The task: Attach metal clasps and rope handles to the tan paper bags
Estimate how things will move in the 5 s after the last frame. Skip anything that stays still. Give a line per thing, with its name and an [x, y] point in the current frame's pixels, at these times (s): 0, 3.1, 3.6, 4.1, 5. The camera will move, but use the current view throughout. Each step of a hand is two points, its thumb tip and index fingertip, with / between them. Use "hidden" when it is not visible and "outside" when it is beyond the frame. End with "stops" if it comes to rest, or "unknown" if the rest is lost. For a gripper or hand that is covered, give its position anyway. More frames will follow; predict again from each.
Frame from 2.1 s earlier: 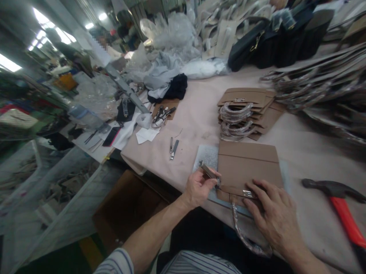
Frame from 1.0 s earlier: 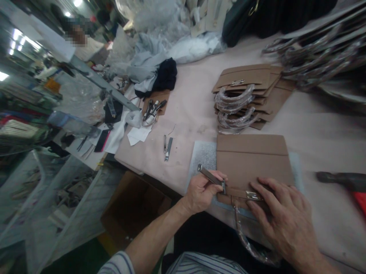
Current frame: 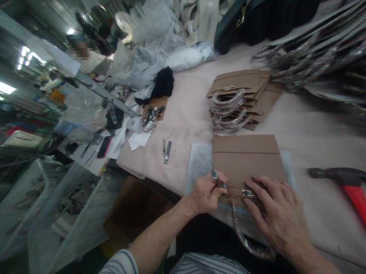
metal punch with crossbar tip: [219, 181] [223, 185] [229, 192] [219, 177] [219, 175]
red and black claw hammer: [356, 196] hidden hidden hidden [347, 220]

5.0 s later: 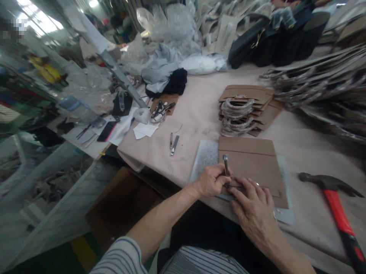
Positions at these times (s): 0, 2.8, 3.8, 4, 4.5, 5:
tan bag panel with rope handle: [250, 167] [256, 169] [259, 168] [259, 166] stops
metal punch with crossbar tip: [227, 169] [237, 181] [261, 170] [264, 174] stops
red and black claw hammer: [335, 205] [355, 212] [350, 216] stops
left hand: [229, 178]/[231, 177] [233, 188]/[238, 185] [273, 180]/[274, 177] [274, 186]/[276, 183] [278, 187]/[279, 184] [280, 186]/[279, 184]
right hand: [236, 198]/[230, 190] outside/[359, 214] [286, 205]/[285, 198] [286, 207]/[286, 197] [284, 206]/[284, 196] [285, 205]/[285, 194]

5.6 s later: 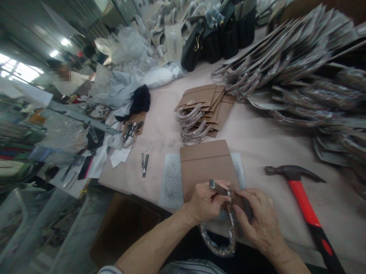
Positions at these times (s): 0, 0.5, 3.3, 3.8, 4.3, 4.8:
metal punch with crossbar tip: [220, 190] [218, 184] [236, 179] [241, 178] [238, 184] [220, 170]
red and black claw hammer: [301, 199] [301, 199] hidden hidden [316, 193] [302, 193]
left hand: [229, 196]/[231, 193] [227, 192]/[230, 191] [234, 197]/[233, 198] [235, 198]/[232, 200] [235, 199]/[234, 201] [222, 181]/[225, 180]

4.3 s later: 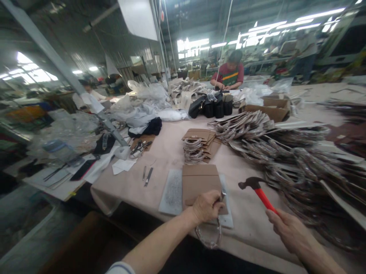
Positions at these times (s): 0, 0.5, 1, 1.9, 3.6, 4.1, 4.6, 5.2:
metal punch with crossbar tip: [222, 198] [211, 185] [162, 170] [160, 173] stops
flat dark metal chisel punch: [149, 177] [149, 177] [149, 177] [149, 177] [149, 177] [149, 174] [150, 171] [177, 185]
left hand: [220, 203]/[220, 203] [213, 187]/[215, 188] [161, 175]/[160, 177] [187, 206]/[191, 207] [149, 170]/[143, 172] unknown
right hand: [266, 206]/[272, 222] [221, 207]/[218, 194] [220, 202]/[216, 198] [218, 204]/[216, 209] [220, 209]/[214, 196] unknown

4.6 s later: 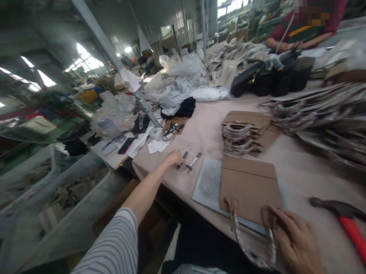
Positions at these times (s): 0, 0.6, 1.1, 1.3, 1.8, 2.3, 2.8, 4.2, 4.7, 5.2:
tan bag panel with rope handle: [250, 188] [255, 188] [256, 186] [256, 185] [256, 185] [257, 186] [258, 187] [252, 191] stops
flat dark metal chisel punch: [184, 158] [218, 181] [236, 198] [238, 198] [238, 198] [240, 200] [245, 197] [247, 201] [250, 202] [249, 205]
left hand: [183, 158]/[180, 157] [225, 185]/[220, 179] [242, 204]/[244, 200] [245, 204]/[247, 202] [245, 204]/[248, 202] [247, 205]/[249, 205] [250, 206]/[251, 205] [251, 209]/[251, 205] stops
right hand: [279, 225]/[271, 207] [281, 226]/[274, 210] [281, 226]/[274, 210] [281, 226]/[274, 210] [281, 227]/[275, 210] [281, 227]/[275, 210] [281, 227]/[274, 210] [353, 236]/[353, 253] unknown

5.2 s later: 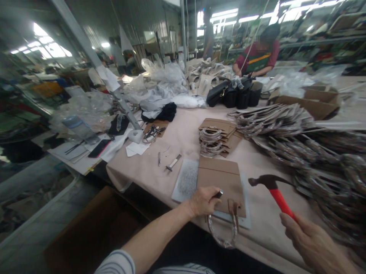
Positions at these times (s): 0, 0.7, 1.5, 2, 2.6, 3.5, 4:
flat dark metal chisel punch: [218, 195] [214, 186] [216, 189] [219, 191] [218, 190] [219, 188] [219, 191]

